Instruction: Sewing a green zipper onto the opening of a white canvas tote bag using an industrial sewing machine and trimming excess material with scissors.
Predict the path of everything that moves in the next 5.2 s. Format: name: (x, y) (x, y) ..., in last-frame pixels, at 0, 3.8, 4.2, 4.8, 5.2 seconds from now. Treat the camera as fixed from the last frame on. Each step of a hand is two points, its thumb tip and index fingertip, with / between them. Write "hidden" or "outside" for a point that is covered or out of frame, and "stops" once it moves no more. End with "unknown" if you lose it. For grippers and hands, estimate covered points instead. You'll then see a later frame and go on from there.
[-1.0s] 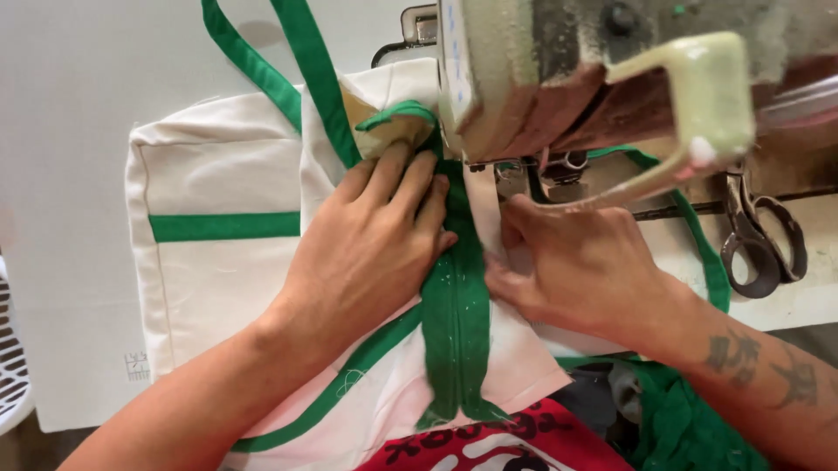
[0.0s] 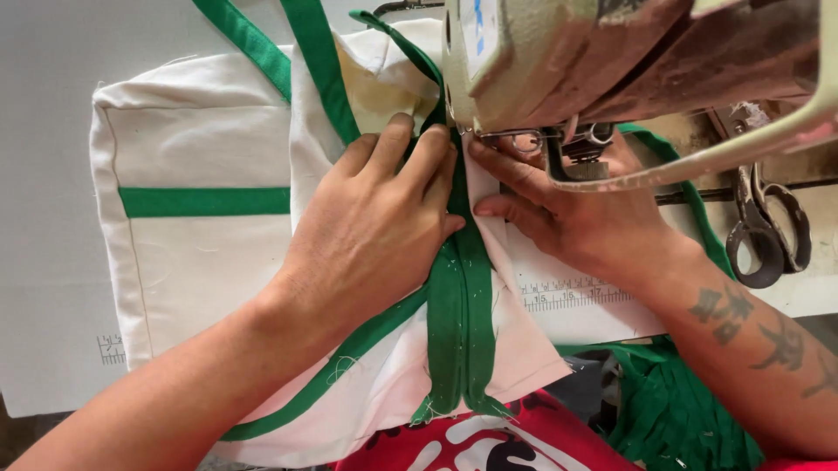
white canvas tote bag with green handles: (295, 249) (292, 264) (303, 269) (292, 264) (298, 270)
green zipper: (458, 255) (451, 269) stops
left hand: (459, 229)/(442, 150) (450, 227)/(465, 185) (449, 227)/(467, 183) (444, 231)/(459, 183) (445, 233)/(460, 186)

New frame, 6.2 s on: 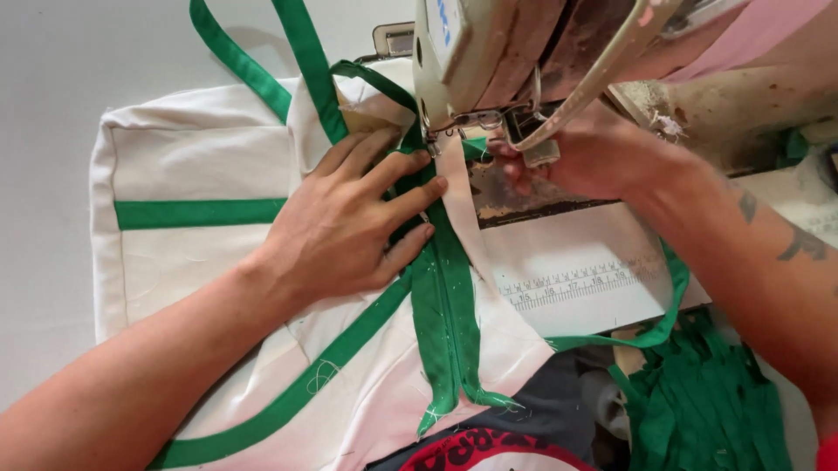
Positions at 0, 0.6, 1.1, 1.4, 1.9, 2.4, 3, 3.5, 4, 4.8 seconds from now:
white canvas tote bag with green handles: (295, 275) (321, 303) (341, 323) (327, 308) (328, 303) (334, 312) (315, 302) (315, 296) (312, 291) (300, 291)
green zipper: (440, 262) (455, 263) (492, 314) (449, 283) (484, 306) (453, 290) (444, 287) (431, 258) (431, 260) (434, 265)
left hand: (432, 226)/(443, 183) (346, 465)/(393, 451) (473, 288)/(498, 265) (359, 261)/(369, 250) (505, 343)/(534, 276) (429, 353)/(452, 338) (405, 361)/(439, 335) (388, 237)/(364, 223) (380, 220)/(360, 167) (470, 343)/(445, 277)
right hand: (517, 140)/(526, 143) outside/(476, 333) outside outside/(501, 452) (506, 391)/(554, 423) (539, 388)/(587, 435) (504, 392)/(523, 422) (499, 411)/(528, 433) stops

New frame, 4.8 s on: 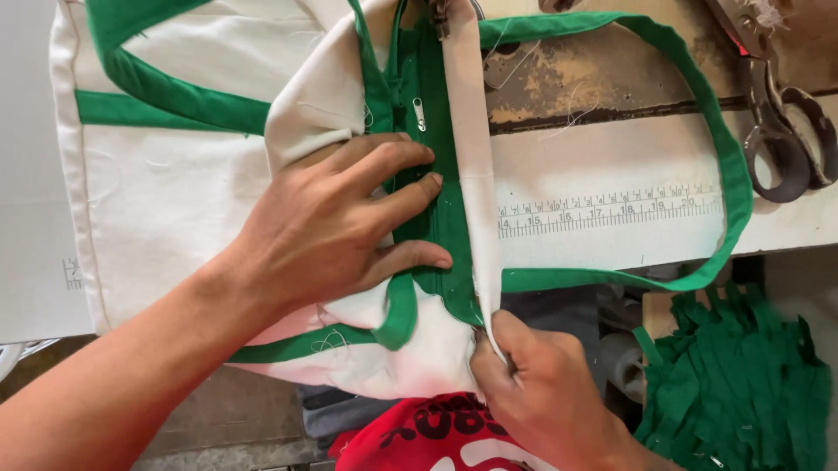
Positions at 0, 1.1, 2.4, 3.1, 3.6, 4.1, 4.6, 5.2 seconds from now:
white canvas tote bag with green handles: (275, 190) (274, 181) (275, 154) (260, 110) (246, 171) (255, 132) (271, 130) (276, 116)
green zipper: (429, 177) (429, 160) (426, 134) (406, 33) (445, 110) (435, 91) (451, 151) (428, 96)
left hand: (456, 261)/(435, 184) (461, 247)/(460, 177) (446, 212)/(443, 151) (418, 132)/(428, 69) (464, 394)/(446, 408) (436, 207)/(426, 161) (493, 173)/(505, 141) (408, 199)/(354, 184)
right hand: (489, 342)/(516, 367) (515, 250)/(545, 241) (468, 212)/(449, 131) (462, 139)/(440, 51) (492, 128)/(510, 50) (492, 272)/(516, 276) (505, 270)/(533, 291) (493, 250)/(505, 265)

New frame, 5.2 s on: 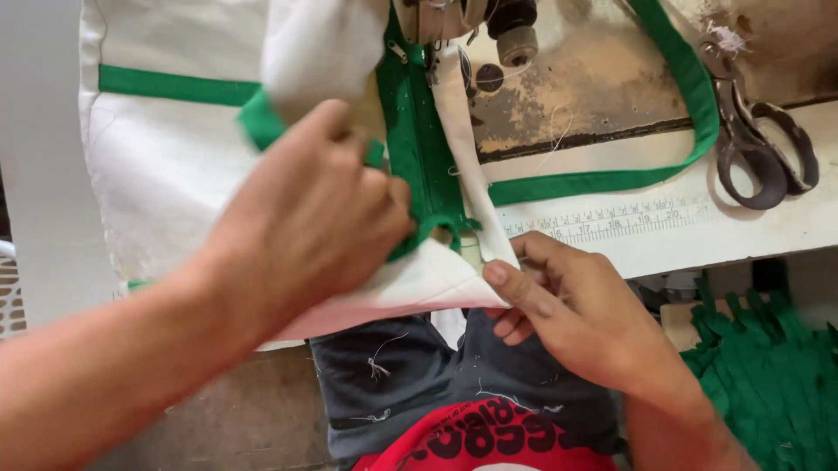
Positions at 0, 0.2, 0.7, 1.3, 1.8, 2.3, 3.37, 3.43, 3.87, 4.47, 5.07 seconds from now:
white canvas tote bag with green handles: (288, 164) (285, 164) (263, 170) (260, 174) (255, 180) (261, 168) (288, 152) (286, 157) (298, 159) (270, 160) (261, 176)
green zipper: (419, 137) (417, 120) (417, 140) (420, 145) (410, 144) (412, 137) (425, 134) (427, 139) (430, 125) (418, 133) (410, 145)
large metal scissors: (733, 105) (733, 105) (733, 105) (733, 105) (733, 105) (733, 105) (782, 274) (783, 279) (604, 349) (811, 129) (740, 119)
left hand: (405, 228)/(358, 218) (434, 218)/(436, 207) (415, 256)/(453, 230) (414, 253)/(438, 233) (416, 259)/(451, 228) (415, 264)/(453, 226) (376, 181)/(390, 186) (397, 166)/(390, 192) (408, 191)/(409, 209) (463, 295)/(413, 227) (444, 309)/(436, 233)
right hand: (487, 270)/(501, 284) (484, 253)/(504, 291) (469, 286)/(495, 305) (481, 284)/(490, 295) (466, 207)/(482, 200) (748, 75)/(698, 126) unknown

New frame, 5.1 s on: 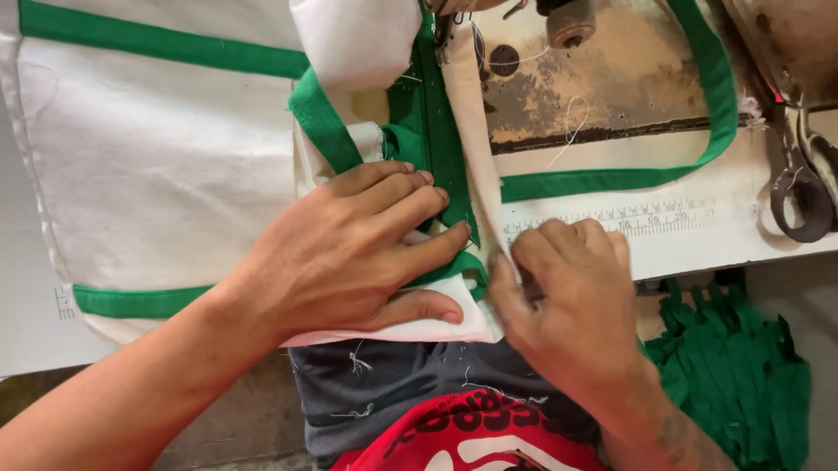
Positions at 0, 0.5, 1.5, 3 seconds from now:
white canvas tote bag with green handles: (255, 157) (260, 146) (254, 148) (244, 68)
green zipper: (435, 131) (434, 124) (430, 112) (416, 16)
left hand: (467, 316)/(456, 230) (465, 319)/(458, 229) (463, 305)/(460, 204) (441, 193)/(452, 114)
right hand: (495, 253)/(521, 269) (472, 268)/(484, 271) (478, 245)/(465, 169) (484, 162)/(463, 80)

